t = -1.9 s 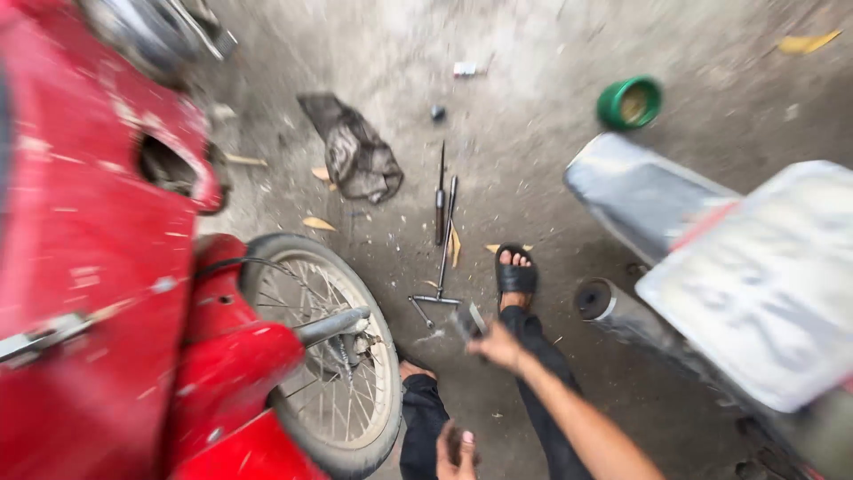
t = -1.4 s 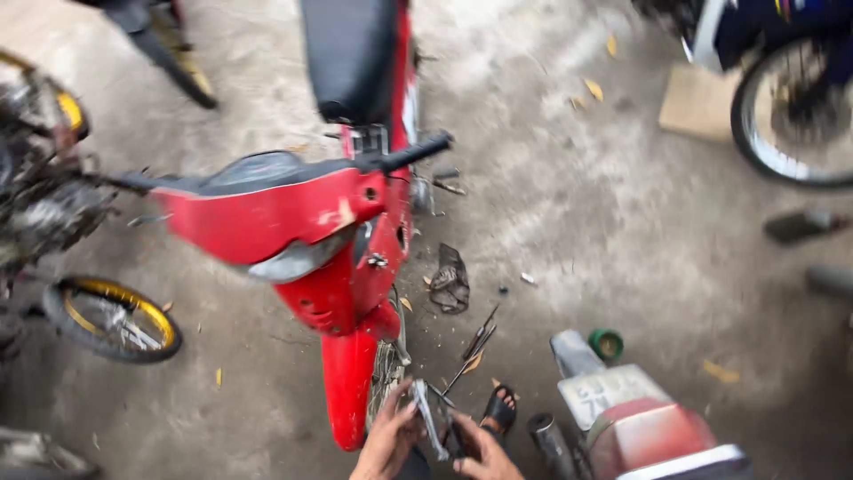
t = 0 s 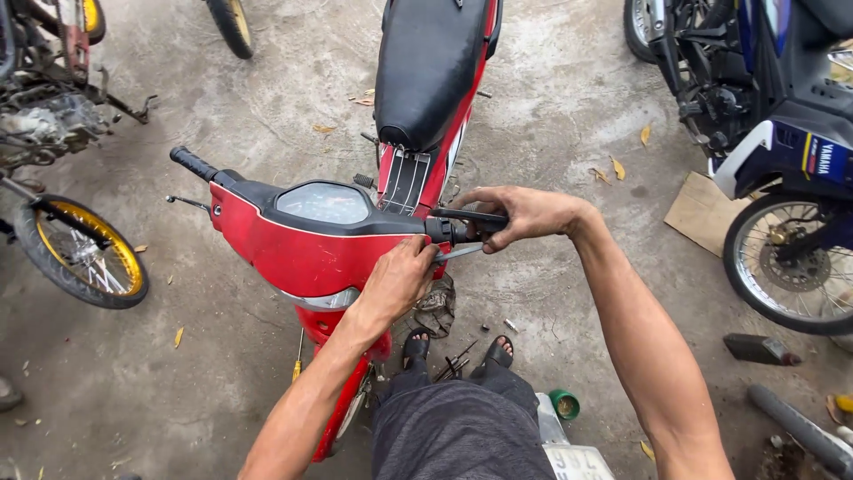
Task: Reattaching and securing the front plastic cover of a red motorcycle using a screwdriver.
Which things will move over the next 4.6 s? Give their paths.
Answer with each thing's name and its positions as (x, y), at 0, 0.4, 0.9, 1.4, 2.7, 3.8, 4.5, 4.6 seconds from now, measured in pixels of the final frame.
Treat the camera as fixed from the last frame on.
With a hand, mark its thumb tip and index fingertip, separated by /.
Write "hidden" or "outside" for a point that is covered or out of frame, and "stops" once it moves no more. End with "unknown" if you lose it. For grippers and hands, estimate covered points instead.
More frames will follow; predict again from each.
black rear-view mirror with silver stem: (469, 227) (437, 228) (486, 278) (399, 332) (359, 287) (359, 227) (371, 252) (377, 249)
left hand: (435, 268)/(435, 255) (428, 269)/(426, 257) (424, 268)/(415, 255) (421, 272)/(407, 274) (339, 280)/(339, 291) (389, 244)/(350, 226) (380, 264)/(354, 259) (371, 262)/(353, 260)
right hand: (487, 252)/(454, 207) (457, 230)/(419, 198) (492, 303)/(485, 261) (478, 369)/(457, 326) (375, 250)/(356, 240) (336, 221)/(314, 196) (375, 239)/(350, 232) (396, 240)/(378, 234)

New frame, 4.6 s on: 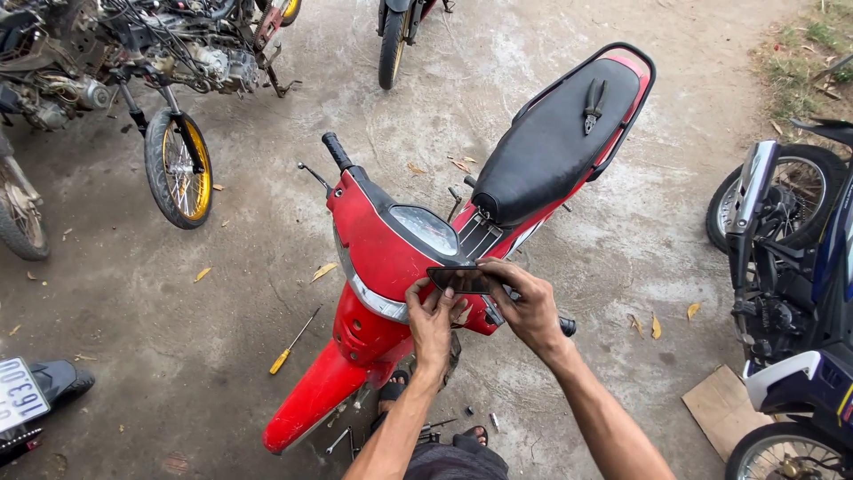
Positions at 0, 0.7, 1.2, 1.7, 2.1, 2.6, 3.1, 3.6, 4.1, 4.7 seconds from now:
black rear-view mirror with silver stem: (460, 280) (467, 274) (517, 294) (505, 348) (516, 363) (465, 336) (453, 355) (449, 305) (467, 279) (544, 331)
left hand: (447, 288)/(428, 280) (480, 283)/(466, 281) (483, 312)/(477, 297) (495, 361)/(493, 334) (501, 365)/(494, 338) (458, 351)/(465, 326) (434, 352)/(439, 332) (434, 309)/(417, 294) (507, 295)/(459, 270) (539, 332)/(524, 311)
right hand: (484, 280)/(474, 269) (479, 270)/(477, 245) (528, 273)/(539, 280) (502, 383)/(528, 383) (517, 407)/(528, 385) (454, 470)/(432, 443) (487, 324)/(473, 304) (484, 319)/(494, 311) (489, 313)/(499, 312) (546, 361)/(559, 340)

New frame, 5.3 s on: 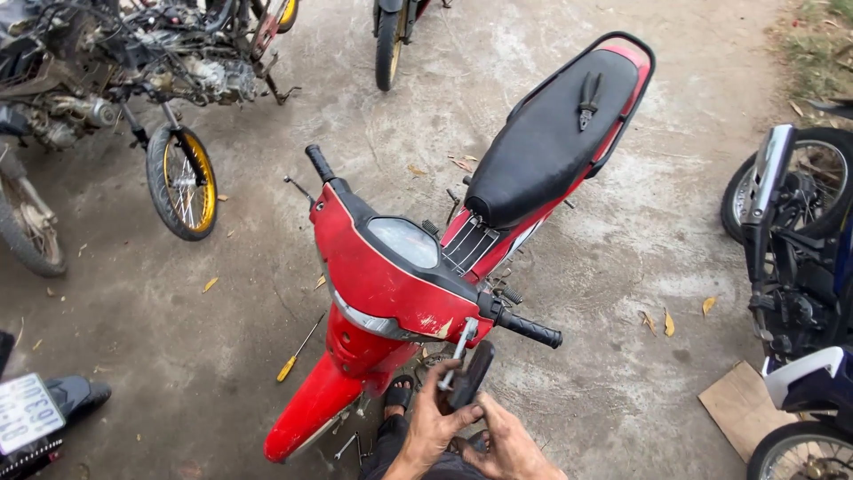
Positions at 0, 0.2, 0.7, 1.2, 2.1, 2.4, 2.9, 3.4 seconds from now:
black rear-view mirror with silver stem: (468, 369) (442, 362) (439, 314) (450, 307) (511, 291) (516, 294) (525, 304) (521, 331)
left hand: (477, 408)/(463, 366) (448, 383)/(427, 349) (433, 317)/(390, 296) (432, 309)/(399, 280) (501, 304)/(515, 282) (526, 325)/(514, 294) (508, 322)/(498, 305) (495, 343)/(496, 322)
right hand: (463, 438)/(463, 399) (478, 399)/(476, 390) (472, 336)/(477, 324) (473, 330)/(479, 323) (556, 343)/(585, 317) (519, 301)/(520, 265) (532, 311)/(546, 291) (521, 343)/(550, 331)

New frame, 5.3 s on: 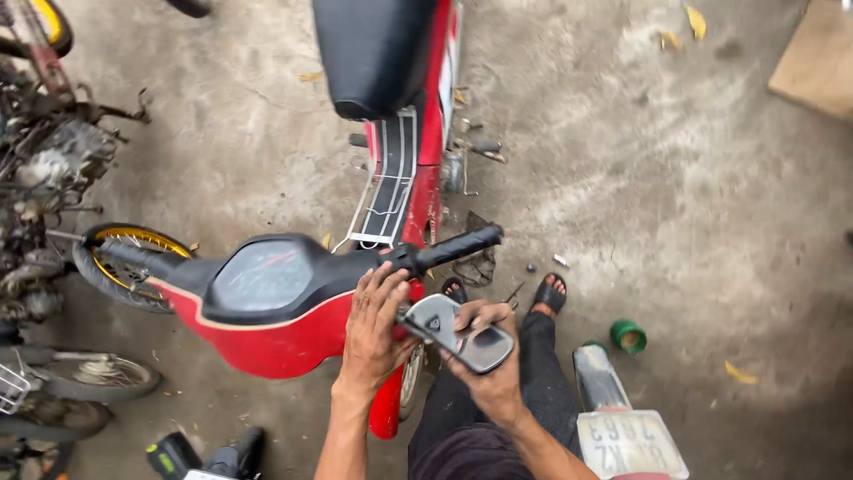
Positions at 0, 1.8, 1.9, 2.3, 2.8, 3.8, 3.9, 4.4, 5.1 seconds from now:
black rear-view mirror with silver stem: (460, 333) (451, 251) stops
small silver wrench: hidden hidden hidden (435, 369) (422, 305) (476, 310) (477, 307) (464, 309) hidden
left hand: (422, 322)/(406, 287) (519, 445)/(518, 411) (533, 453)/(535, 430) (451, 378)/(473, 357) (421, 316)/(440, 298) (459, 303)/(484, 300) (461, 302)/(484, 300) (453, 297)/(475, 305) (406, 319)/(392, 304)

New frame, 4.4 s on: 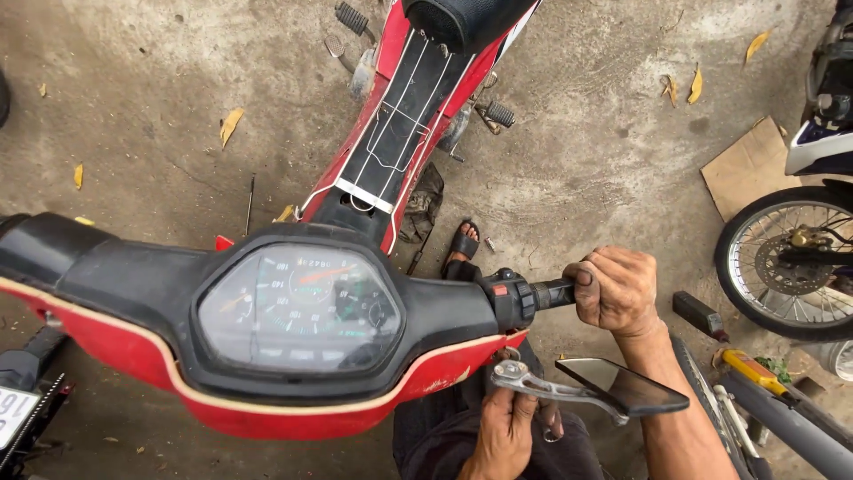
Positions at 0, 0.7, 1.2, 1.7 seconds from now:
black rear-view mirror with silver stem: (613, 391) (616, 392) (624, 405) (606, 343)
left hand: (534, 391)/(544, 398) (504, 430)/(492, 407) (547, 387)/(536, 372) (535, 354)/(528, 341)
right hand: (585, 277)/(571, 283) (688, 422)/(643, 328) outside/(788, 462) (773, 453)/(792, 407)

